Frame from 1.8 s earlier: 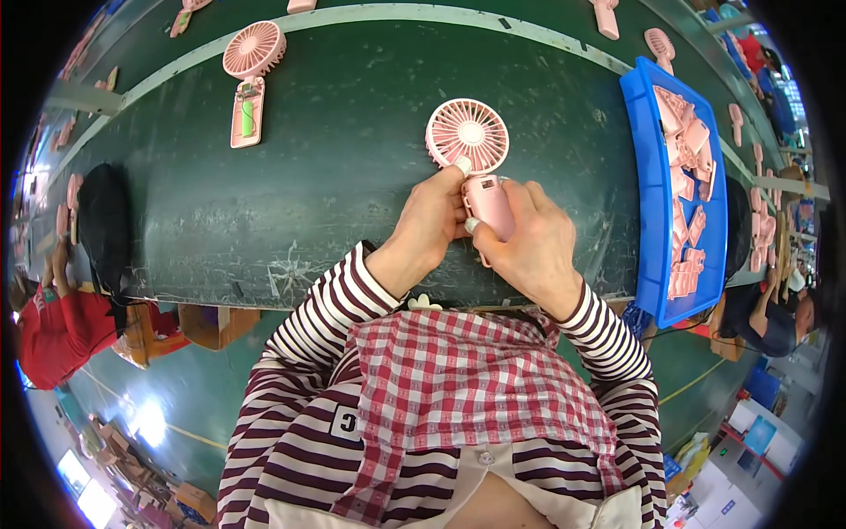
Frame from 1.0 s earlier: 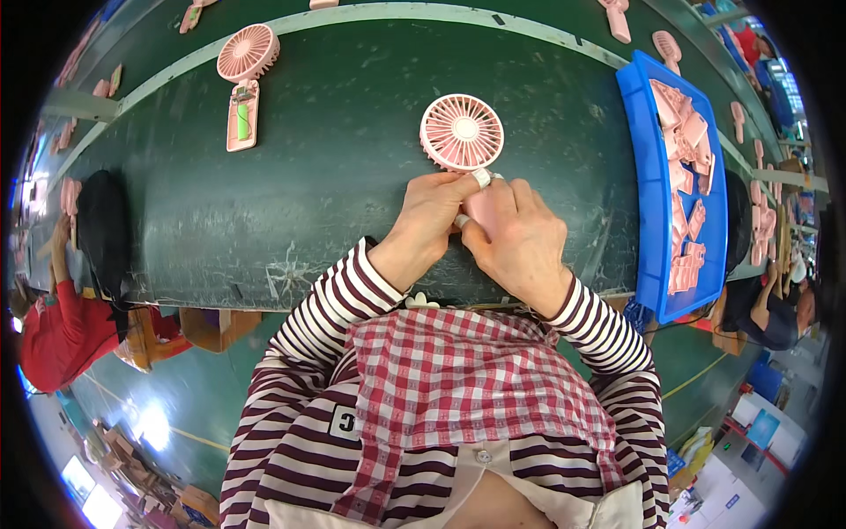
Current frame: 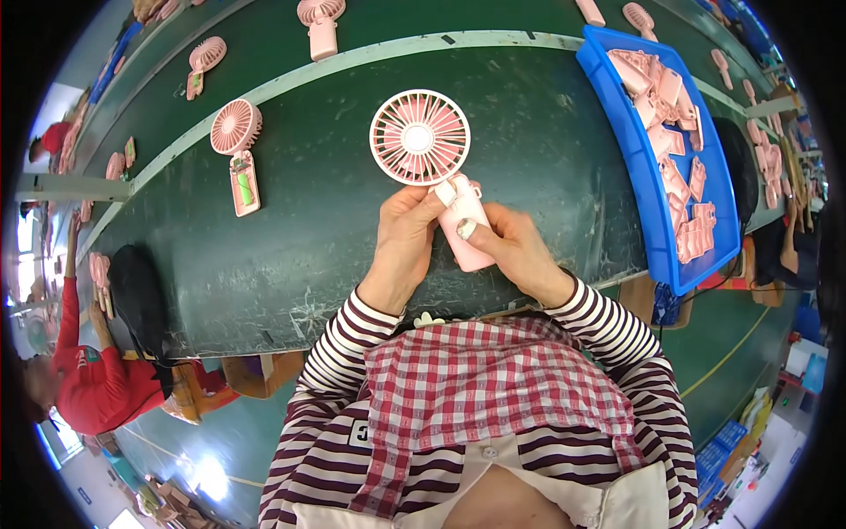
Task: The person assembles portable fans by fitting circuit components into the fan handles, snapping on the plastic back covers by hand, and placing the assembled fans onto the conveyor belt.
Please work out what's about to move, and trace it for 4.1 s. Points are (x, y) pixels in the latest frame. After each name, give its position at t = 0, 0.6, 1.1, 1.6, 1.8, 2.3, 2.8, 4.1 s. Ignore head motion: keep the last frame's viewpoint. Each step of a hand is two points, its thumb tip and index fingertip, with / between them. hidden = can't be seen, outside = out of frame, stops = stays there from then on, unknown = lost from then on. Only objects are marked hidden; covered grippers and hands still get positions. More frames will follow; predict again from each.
pink portable fan: (439, 169) (453, 170) (451, 161) (474, 45) outside outside stops
pink portable fan: (204, 63) (204, 63) (204, 63) (204, 63) (204, 63) (204, 63) (280, 2) (543, 150)
left hand: (445, 187)/(460, 178) (465, 192)/(475, 175) (474, 193)/(474, 164) (444, 150)/(449, 148) (452, 152)/(456, 151) (446, 131)/(452, 130) (252, 41)/(249, 38) (470, 157)/(451, 182)
right hand: (462, 225)/(464, 232) (459, 223)/(461, 205) (460, 219)/(461, 195) (483, 94)/(487, 77) (488, 29)/(505, 7) (462, 84)/(474, 59) (448, 89)/(463, 60) (505, 96)/(500, 88)

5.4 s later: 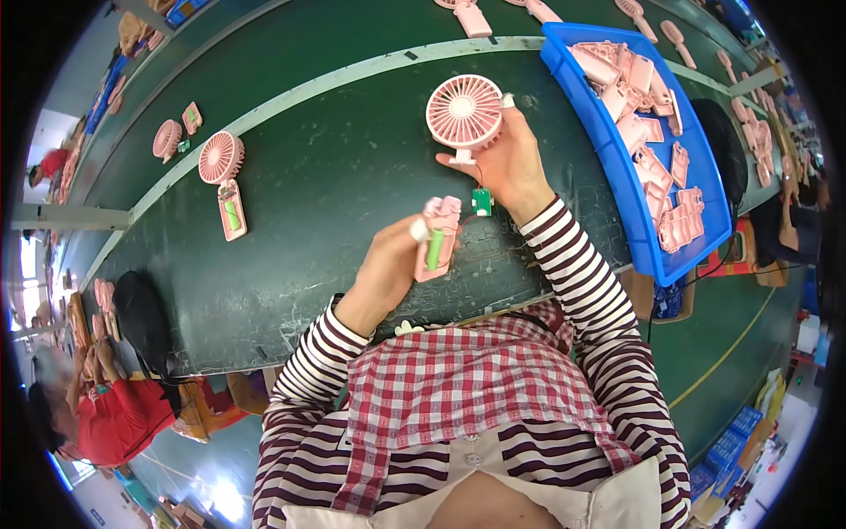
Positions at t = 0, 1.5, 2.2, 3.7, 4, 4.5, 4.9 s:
pink portable fan: (457, 156) (385, 199) (386, 205) (375, 196) (383, 208) (374, 216) (368, 218)
left hand: (441, 232)/(451, 221) (430, 208)/(434, 203) (412, 206)/(428, 208) (401, 197)/(423, 191) stops
right hand: (506, 103)/(470, 97) (450, 166)/(436, 152) (432, 207)/(427, 191) (443, 227)/(436, 222) (447, 222)/(438, 214) (451, 204)/(443, 197) (448, 205)/(442, 198)

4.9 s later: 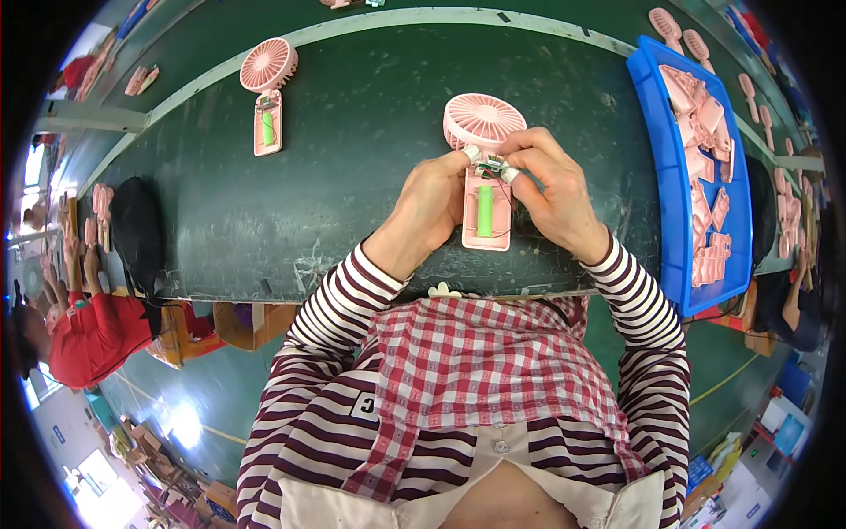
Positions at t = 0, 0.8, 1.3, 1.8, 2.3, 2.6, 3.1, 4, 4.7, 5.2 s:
pink portable fan: (485, 160) (487, 164) (485, 167) (486, 170) (488, 170) (490, 173) (471, 134) (434, 104) (439, 115) (464, 127)
left hand: (470, 152)/(494, 156) (474, 159)/(499, 162) (487, 183)/(496, 187) (486, 188)/(494, 193) (485, 183)/(496, 189) (484, 179)/(497, 187) (486, 159)/(492, 152) (455, 126)/(461, 113) (454, 138)/(461, 126) (462, 151)/(472, 143)
right hand: (517, 174)/(513, 166) (519, 183)/(513, 175) (506, 201)/(502, 185) (507, 202)/(506, 193) (507, 201)/(504, 193) (512, 202)/(505, 192) (512, 175)/(514, 150) (493, 180)/(515, 134) (504, 214)/(489, 166) (509, 230)/(499, 197)

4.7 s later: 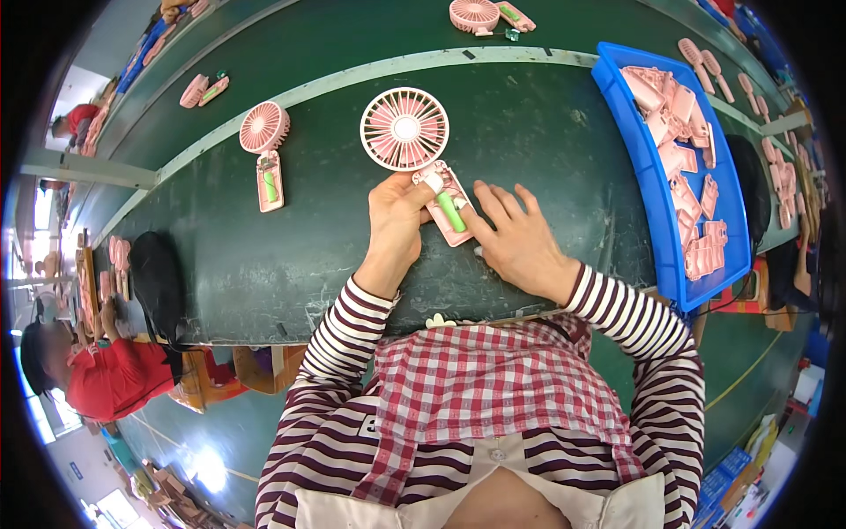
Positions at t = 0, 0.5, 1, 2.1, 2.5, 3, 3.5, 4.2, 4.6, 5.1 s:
pink portable fan: (419, 160) (442, 169) (439, 200) (453, 199) (458, 208) (462, 204) stops
pink plastic back cover: hidden hidden hidden (648, 133) (511, 220) (521, 225) (513, 228) (506, 231) (481, 233) (478, 233)
left hand: (435, 179)/(441, 167) (443, 190)/(453, 181) (443, 213)/(454, 209) (457, 209)/(467, 210) (464, 217)/(475, 215) (464, 213)/(477, 212) (466, 212)/(480, 214) (471, 229)/(480, 217) (444, 195)/(479, 206) (446, 197)/(481, 205)
right hand: (492, 243)/(470, 201) (495, 257)/(481, 228) (655, 125)/(662, 122) (632, 131)/(640, 109) (507, 227)/(506, 186) (509, 235)/(525, 192) (503, 236)/(520, 194) (503, 243)/(516, 199) (480, 247)/(490, 207) (478, 245)/(486, 209)

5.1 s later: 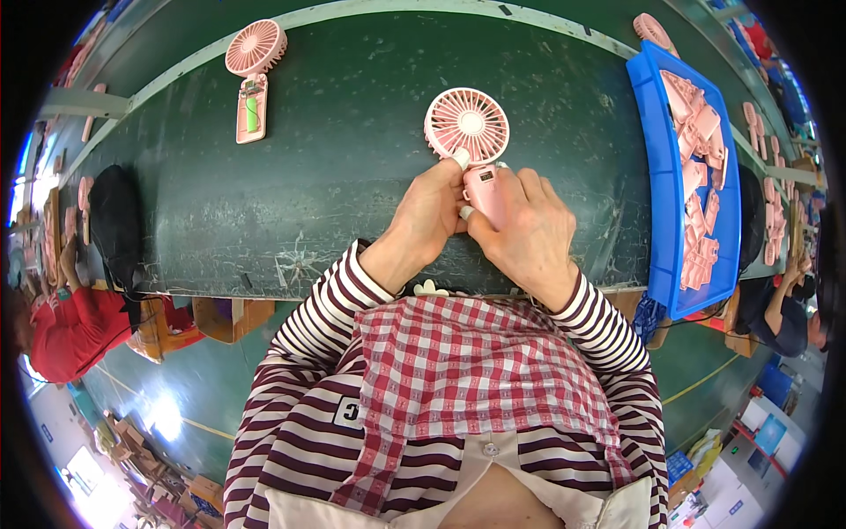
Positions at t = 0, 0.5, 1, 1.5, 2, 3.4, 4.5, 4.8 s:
pink portable fan: (476, 161) (477, 162) (465, 139) (475, 140) (488, 139) outside (641, 1) (641, 1)
pink plastic back cover: (485, 198) (487, 200) (490, 193) (496, 200) (507, 194) outside (647, 19) (647, 19)
left hand: (458, 153)/(490, 168) (476, 164)/(490, 173) (477, 156)/(488, 153) (481, 160)/(497, 150) (505, 173)/(510, 150) (455, 115)/(456, 120) unknown
right hand: (483, 212)/(500, 174) (482, 211)/(501, 176) (497, 205)/(513, 183) (482, 209)/(488, 201) (484, 200)/(487, 180) outside (509, 106)/(526, 84) (521, 86)/(539, 67)

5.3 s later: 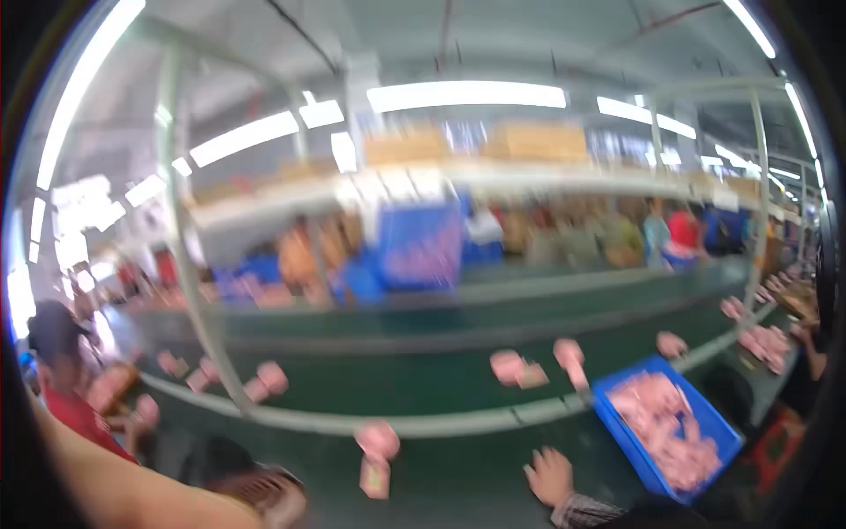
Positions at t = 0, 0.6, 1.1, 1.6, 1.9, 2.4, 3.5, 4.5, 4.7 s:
pink portable fan with open handle: (517, 369) (535, 356) (518, 365) (526, 372) (522, 399) (567, 434) (532, 438) (514, 438) (525, 445)
left hand: (438, 372)/(279, 205) (470, 391)/(444, 343) (474, 489)/(474, 484) (491, 514)/(491, 507) (497, 494)/(491, 475) (522, 497)/(515, 475) (524, 494)/(527, 487) (494, 477)/(502, 481) (503, 494)/(513, 496)
right hand: (532, 468)/(538, 450) (536, 374)/(542, 363) (509, 378)/(520, 360) (521, 383)/(524, 375) (524, 412)/(525, 401) (569, 447)/(565, 444) (533, 469)/(528, 460) (522, 489)/(525, 472) (513, 492)/(514, 481)

